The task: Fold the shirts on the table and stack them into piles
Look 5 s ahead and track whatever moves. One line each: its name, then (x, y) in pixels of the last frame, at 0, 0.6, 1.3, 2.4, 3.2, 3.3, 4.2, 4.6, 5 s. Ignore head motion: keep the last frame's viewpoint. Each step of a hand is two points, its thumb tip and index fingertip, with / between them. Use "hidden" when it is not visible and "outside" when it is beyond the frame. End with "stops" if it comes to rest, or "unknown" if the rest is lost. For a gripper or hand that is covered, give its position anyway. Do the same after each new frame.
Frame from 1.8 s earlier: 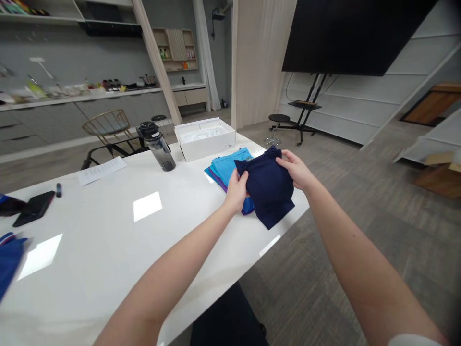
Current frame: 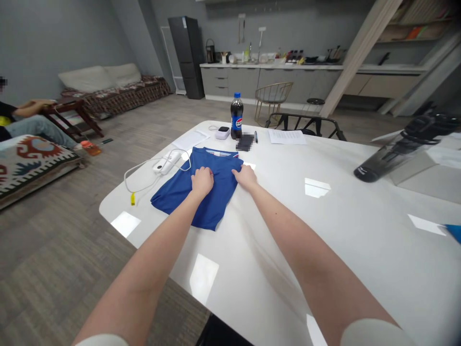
blue polo shirt with striped trim: (202, 187) (227, 197) (413, 298) (361, 272) (344, 279) (341, 272) (297, 216) (294, 211) (319, 218)
left hand: (212, 174)/(212, 175) (257, 176)/(259, 178) (398, 280)/(404, 280) (341, 205)/(330, 193) (272, 203)/(273, 193) (294, 205)/(302, 196) unknown
right hand: (232, 171)/(235, 170) (289, 198)/(291, 205) outside (359, 275)/(354, 264) (344, 287)/(338, 285) (333, 249)/(327, 251) (292, 176)/(297, 173) (302, 173)/(301, 176) (433, 221)/(436, 222)

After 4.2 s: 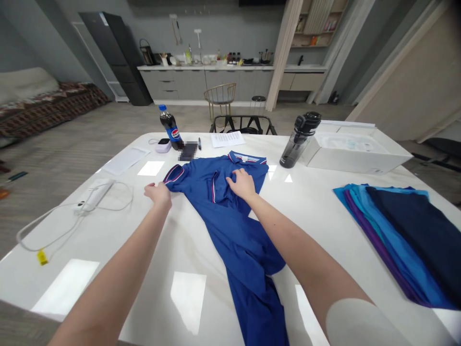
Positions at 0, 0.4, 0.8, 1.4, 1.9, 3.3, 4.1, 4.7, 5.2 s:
blue polo shirt with striped trim: (228, 217) (227, 214) (246, 213) (248, 214) (248, 213) (245, 245) (232, 256) (241, 248) (243, 240)
right hand: (227, 178)/(232, 174) (234, 175)/(235, 176) (323, 190)/(326, 190) (258, 171)/(262, 165) (258, 166)/(263, 160) (261, 279)/(251, 267) (284, 295)/(278, 286) (324, 301)/(320, 295) (280, 210)/(291, 201)

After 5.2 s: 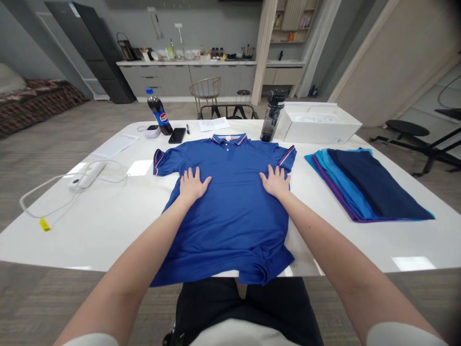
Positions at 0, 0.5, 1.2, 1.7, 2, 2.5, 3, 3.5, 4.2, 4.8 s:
blue polo shirt with striped trim: (231, 201) (227, 205) (229, 200) (231, 201) (230, 198) (230, 198) (226, 196) (227, 200) (235, 212) (235, 198)
left hand: (211, 177)/(199, 169) (191, 158)/(184, 156) (208, 151)/(204, 145) (218, 144)/(213, 140) (224, 151)/(222, 145) (226, 178)/(224, 169) (248, 242)/(244, 234) (258, 263)/(258, 252) (279, 304)/(280, 294) (215, 204)/(209, 191)
right hand: (260, 173)/(270, 166) (273, 155)/(289, 155) (250, 147)/(255, 144) (239, 144)/(243, 140) (235, 150)/(237, 145) (248, 174)/(250, 166) (254, 241)/(254, 233) (276, 248)/(274, 243) (325, 275)/(324, 274) (260, 189)/(264, 180)

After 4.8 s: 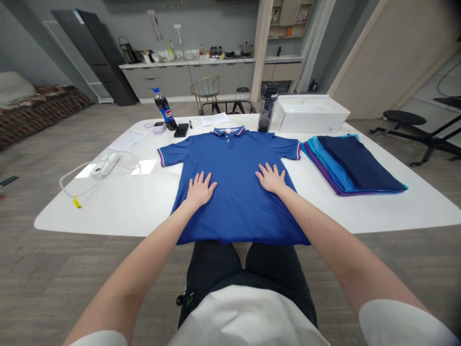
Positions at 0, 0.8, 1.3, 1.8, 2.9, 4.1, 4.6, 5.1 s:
blue polo shirt with striped trim: (235, 181) (231, 187) (229, 186) (231, 182) (240, 182) (236, 172) (227, 182) (222, 176)
left hand: (217, 185)/(212, 175) (207, 154)/(200, 149) (207, 143)/(199, 140) (215, 138)/(213, 135) (248, 140)/(250, 139) (235, 121)/(238, 126) (225, 153)/(220, 146) (216, 126)/(217, 127)
right hand: (257, 172)/(261, 166) (247, 148)/(250, 144) unknown

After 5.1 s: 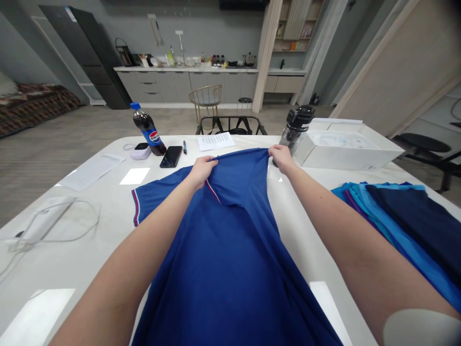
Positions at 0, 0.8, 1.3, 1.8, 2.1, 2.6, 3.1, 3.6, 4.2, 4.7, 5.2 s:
blue polo shirt with striped trim: (226, 238) (226, 244) (228, 249) (234, 262) (234, 255) (236, 274) (230, 292) (226, 334) (225, 306) (225, 271) (219, 262)
left hand: (219, 162)/(220, 163) (219, 181)/(225, 173) (229, 187)/(224, 176) (246, 215)/(244, 200) (247, 220)/(245, 205) (256, 258)/(263, 253) (266, 287)/(271, 285) outside outside/(261, 331) (258, 290)/(256, 259) (175, 203)/(172, 198)
right hand: (270, 154)/(266, 154) (246, 172)/(247, 168) (240, 185)/(241, 175) (251, 216)/(250, 201) (251, 212)/(251, 199) (298, 314)/(302, 313) outside outside outside/(280, 337) (263, 265)/(260, 246) (245, 208)/(246, 206)

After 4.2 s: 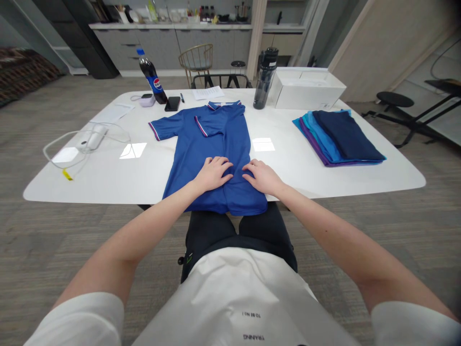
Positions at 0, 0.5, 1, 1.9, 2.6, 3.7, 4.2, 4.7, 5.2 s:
blue polo shirt with striped trim: (215, 154) (216, 153) (213, 160) (215, 158) (223, 154) (227, 158) (227, 155) (227, 148) (224, 152)
left hand: (232, 176)/(234, 169) (234, 159)/(234, 149) (181, 124)/(179, 123) (157, 119)/(155, 122) (218, 103)/(217, 103) (204, 107)/(198, 105) (205, 106)/(204, 109) (213, 108)/(215, 105) (209, 135)/(209, 136)
right hand: (244, 175)/(243, 170) (237, 146)/(236, 141) (229, 126)/(230, 128) (187, 111)/(186, 110) (232, 99)/(232, 107) (240, 111)/(246, 114) (239, 106)/(240, 109) (232, 105)/(233, 102) (221, 132)/(219, 131)

